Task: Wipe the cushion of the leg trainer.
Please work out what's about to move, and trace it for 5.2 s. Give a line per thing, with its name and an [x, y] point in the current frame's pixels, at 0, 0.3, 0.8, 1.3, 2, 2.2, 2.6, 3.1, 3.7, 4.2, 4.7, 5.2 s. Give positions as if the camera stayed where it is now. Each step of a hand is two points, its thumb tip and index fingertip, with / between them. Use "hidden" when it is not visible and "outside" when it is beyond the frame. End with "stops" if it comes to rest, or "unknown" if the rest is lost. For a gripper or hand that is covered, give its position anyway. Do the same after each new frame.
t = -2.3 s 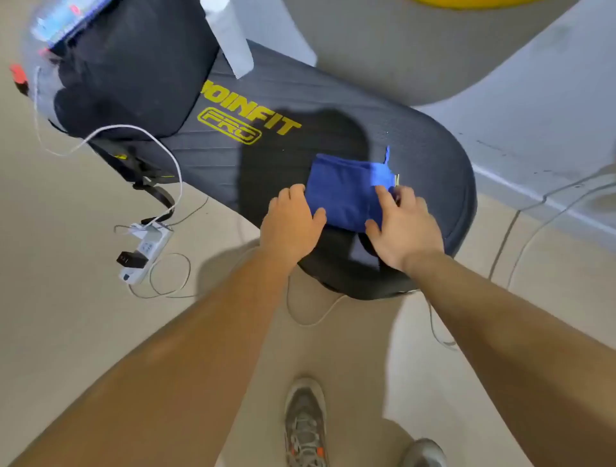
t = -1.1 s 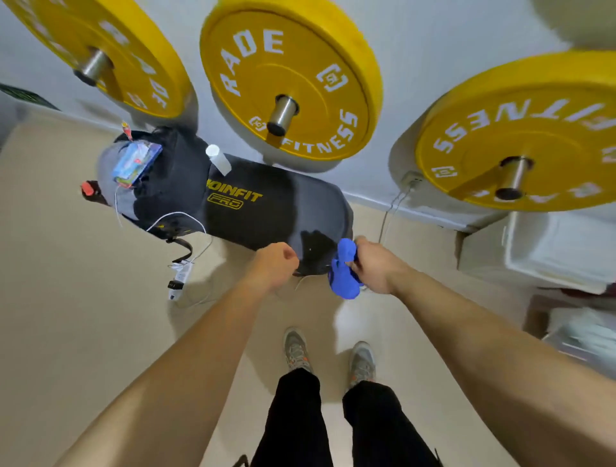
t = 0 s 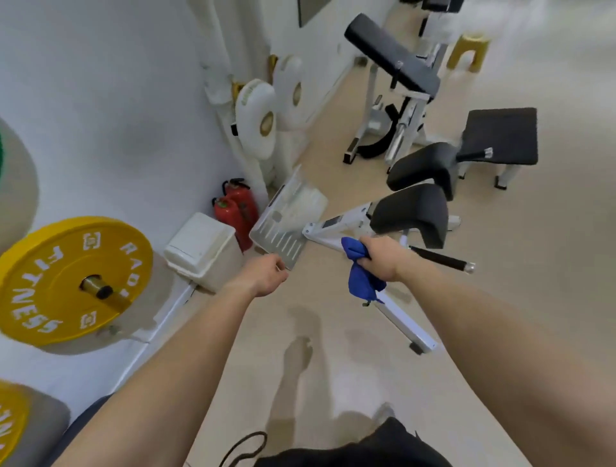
blue towel: [361, 272] [466, 248] [515, 212] [481, 176] [450, 177] [439, 187] [436, 187] [437, 188] [434, 177] [428, 172] [423, 181] [430, 182]
left hand: [286, 273]/[283, 273] [396, 236]/[391, 236] [458, 195]/[455, 198] [475, 167]/[471, 172] [443, 171]/[444, 169] [417, 171]/[420, 171] [419, 177]/[422, 177] [420, 179]/[422, 179] [432, 175]/[423, 174] [414, 173]/[414, 170] [413, 181]/[412, 184] [427, 181]/[422, 183]
right hand: [359, 259]/[363, 256] [467, 237]/[474, 237] [516, 204]/[521, 203] [477, 175]/[482, 174] [455, 179]/[451, 172] [445, 187]/[441, 183] [437, 187]/[435, 186] [437, 189]/[435, 188] [437, 180]/[433, 176] [440, 171]/[437, 164] [430, 177]/[427, 175] [446, 179]/[439, 179]

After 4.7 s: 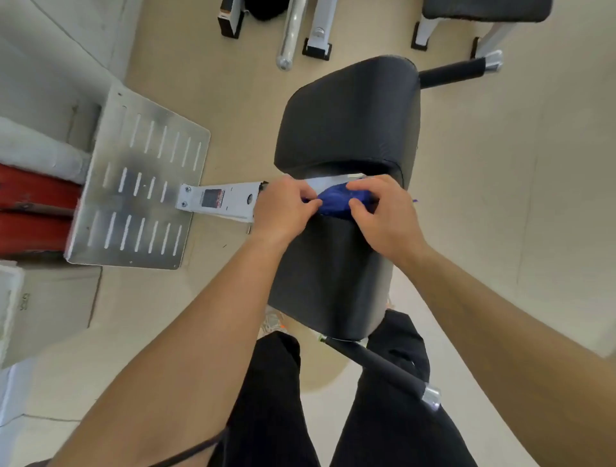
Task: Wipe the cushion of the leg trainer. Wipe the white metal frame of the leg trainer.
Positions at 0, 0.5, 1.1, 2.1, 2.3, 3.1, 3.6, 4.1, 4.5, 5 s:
blue towel: [340, 200] [356, 198] [333, 191] [343, 196] [316, 190] [280, 201] [210, 298] [171, 264] [231, 205] [246, 195]
left hand: [320, 195]/[318, 196] [352, 192]/[340, 193] [326, 188]/[316, 187] [336, 193]/[330, 190] [314, 187]/[307, 192] [263, 203]/[260, 201] [196, 278]/[192, 275] [158, 233]/[151, 231] [219, 193]/[219, 189] [242, 185]/[247, 168]
right hand: [354, 198]/[349, 187] [393, 196]/[378, 192] [380, 196]/[367, 196] [390, 205]/[377, 206] [383, 199]/[371, 200] [314, 240]/[308, 223] [229, 312]/[237, 303] [188, 278]/[188, 255] [246, 200]/[243, 188] [238, 192]/[255, 177]

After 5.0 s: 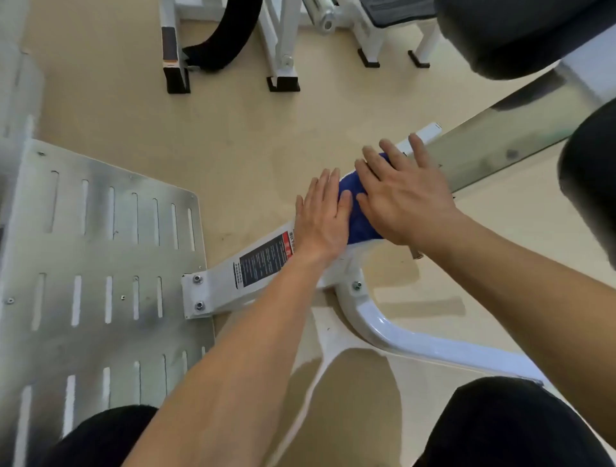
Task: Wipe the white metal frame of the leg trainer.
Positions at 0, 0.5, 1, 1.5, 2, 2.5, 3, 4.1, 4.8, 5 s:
blue towel: [357, 205] [373, 195] [393, 199] [442, 184] [478, 161] [448, 174] [363, 204] [262, 255] [217, 281] [234, 270]
left hand: [342, 193]/[330, 170] [363, 197]/[349, 167] [383, 215]/[386, 182] [440, 195]/[450, 144] [482, 176]/[504, 123] [432, 187]/[450, 147] [354, 221]/[349, 185] [264, 269]/[251, 246] [213, 302]/[204, 290] [240, 285]/[228, 268]
right hand: [364, 190]/[371, 161] [383, 193]/[395, 153] [408, 211]/[427, 175] [437, 270]/[478, 236] [443, 279]/[475, 257] [434, 264]/[463, 226] [400, 209]/[407, 184] [267, 263]/[267, 234] [221, 290]/[215, 271] [244, 280]/[238, 256]

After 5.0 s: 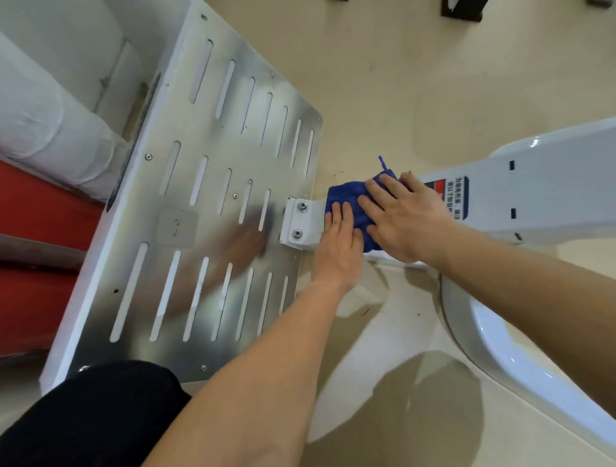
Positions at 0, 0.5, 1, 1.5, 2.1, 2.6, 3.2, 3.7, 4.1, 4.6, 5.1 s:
blue towel: [354, 207] [343, 204] [530, 191] outside outside outside outside outside outside outside outside
left hand: [354, 226]/[344, 203] [339, 221]/[328, 202] [494, 229]/[508, 183] outside outside outside outside outside outside outside outside
right hand: [366, 221]/[364, 192] [348, 215]/[349, 188] [555, 234]/[566, 180] outside outside outside outside outside outside outside outside

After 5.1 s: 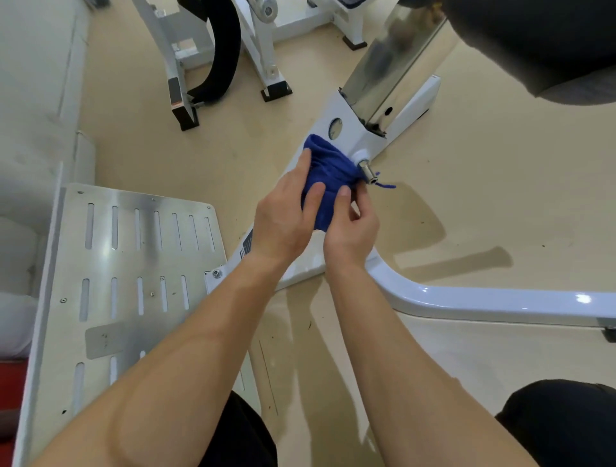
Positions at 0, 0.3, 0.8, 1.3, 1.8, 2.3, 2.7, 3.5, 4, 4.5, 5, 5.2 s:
blue towel: [330, 178] [336, 173] [325, 189] [302, 212] [292, 222] [256, 269] [261, 261] [261, 308] [236, 304] [239, 305] [245, 304] [245, 303]
left hand: [317, 181]/[305, 149] [333, 167]/[324, 133] [318, 181]/[311, 152] [296, 216]/[287, 190] [286, 228]/[276, 208] [251, 276]/[242, 252] [259, 270]/[246, 246] [257, 303]/[250, 308] [225, 304]/[218, 308] [229, 291]/[226, 304] stops
right hand: [348, 188]/[349, 176] [352, 176]/[354, 181] [333, 193]/[338, 200] [315, 221]/[314, 226] [308, 225]/[306, 229] [267, 273]/[261, 272] [273, 265]/[264, 270] [267, 290]/[271, 299] [244, 302]/[245, 300] [245, 303]/[250, 310] [240, 317]/[241, 308] [241, 308]/[243, 303]

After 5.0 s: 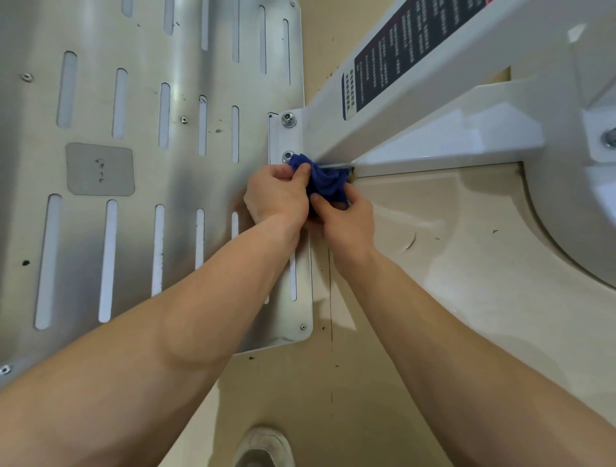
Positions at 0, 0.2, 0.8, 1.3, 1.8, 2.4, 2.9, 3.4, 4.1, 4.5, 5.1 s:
blue towel: [323, 181] [324, 180] [343, 178] [499, 164] [479, 179] [455, 230] [485, 209] [444, 138] [471, 122] [476, 126] [459, 129]
left hand: [305, 160]/[298, 171] [305, 161]/[298, 176] [322, 171]/[328, 183] [470, 153]/[470, 172] [455, 179]/[451, 185] [436, 231]/[424, 217] [435, 184]/[428, 172] [433, 214]/[416, 162] [366, 221]/[382, 221] [376, 204]/[388, 205] [364, 210]/[377, 211]
right hand: [312, 199]/[315, 185] [316, 186]/[320, 180] [350, 190]/[346, 178] [491, 194]/[492, 168] [468, 199]/[517, 135] [487, 207]/[504, 220] [478, 199]/[489, 173] [475, 133]/[480, 78] [459, 125]/[473, 88] [470, 139]/[489, 101] [442, 130]/[446, 96]

